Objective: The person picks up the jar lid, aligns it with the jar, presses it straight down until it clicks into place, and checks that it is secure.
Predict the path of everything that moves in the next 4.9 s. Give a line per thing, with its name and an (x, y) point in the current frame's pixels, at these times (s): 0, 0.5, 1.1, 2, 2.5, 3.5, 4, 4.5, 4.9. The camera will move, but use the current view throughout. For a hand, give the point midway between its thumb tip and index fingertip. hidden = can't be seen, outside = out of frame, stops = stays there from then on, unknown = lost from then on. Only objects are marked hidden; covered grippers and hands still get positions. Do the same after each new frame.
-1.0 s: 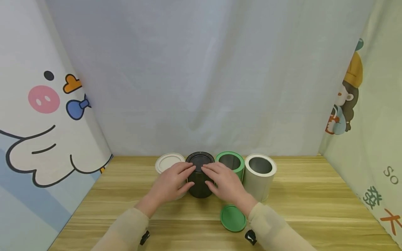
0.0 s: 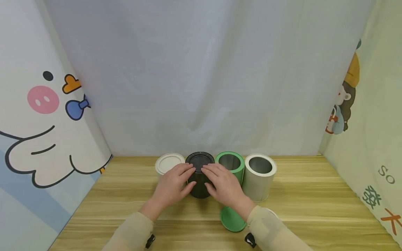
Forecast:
left hand: (194, 173) (194, 172) (202, 179) (223, 204) (224, 207) (224, 212) stops
right hand: (201, 173) (203, 176) (214, 185) (230, 200) (235, 207) (233, 212) (232, 213) stops

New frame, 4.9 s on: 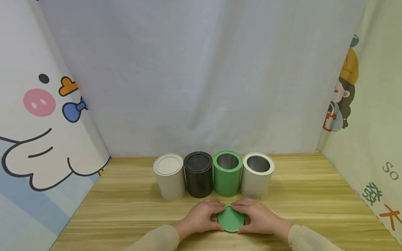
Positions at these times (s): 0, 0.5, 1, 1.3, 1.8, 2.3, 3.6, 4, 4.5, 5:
green round jar lid: (231, 218) (231, 219) (230, 219) (229, 217) (230, 210) (229, 202) (229, 178) (229, 171) (228, 164) (228, 161)
left hand: (221, 212) (221, 213) (220, 213) (220, 210) (219, 204) (218, 198) (218, 176) (218, 170) (217, 162) (218, 159)
right hand: (229, 213) (229, 214) (228, 213) (229, 211) (230, 205) (231, 198) (233, 176) (233, 170) (233, 162) (232, 158)

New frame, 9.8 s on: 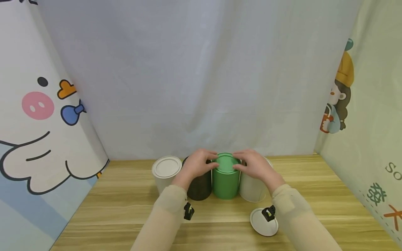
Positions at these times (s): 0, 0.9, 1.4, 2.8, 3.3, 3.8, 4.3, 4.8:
left hand: (216, 159) (217, 163) (217, 164) (225, 175) (232, 191) (237, 202) (243, 208) (248, 215)
right hand: (229, 159) (228, 163) (228, 163) (237, 175) (243, 186) (248, 201) (258, 208) (262, 214)

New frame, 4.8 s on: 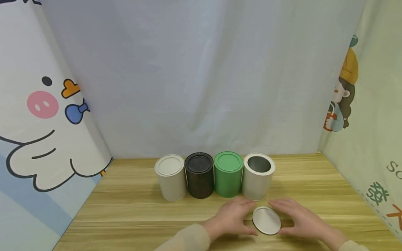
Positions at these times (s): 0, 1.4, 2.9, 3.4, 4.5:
white round jar lid: (266, 220) (265, 220) (262, 220) (262, 215) (263, 202)
left hand: (251, 213) (248, 218) (249, 213) (249, 208) (248, 196)
right hand: (265, 212) (261, 215) (258, 214) (258, 210) (261, 199)

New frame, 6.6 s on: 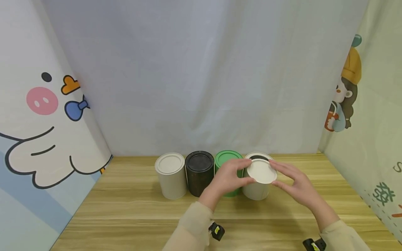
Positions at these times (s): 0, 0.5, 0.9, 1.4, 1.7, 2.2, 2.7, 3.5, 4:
white round jar lid: (261, 171) (261, 165) (262, 161) (261, 161) (261, 161) (260, 163) stops
left hand: (248, 168) (248, 162) (248, 158) (248, 162) (247, 165) stops
right hand: (264, 171) (264, 165) (265, 161) (264, 161) (263, 161) stops

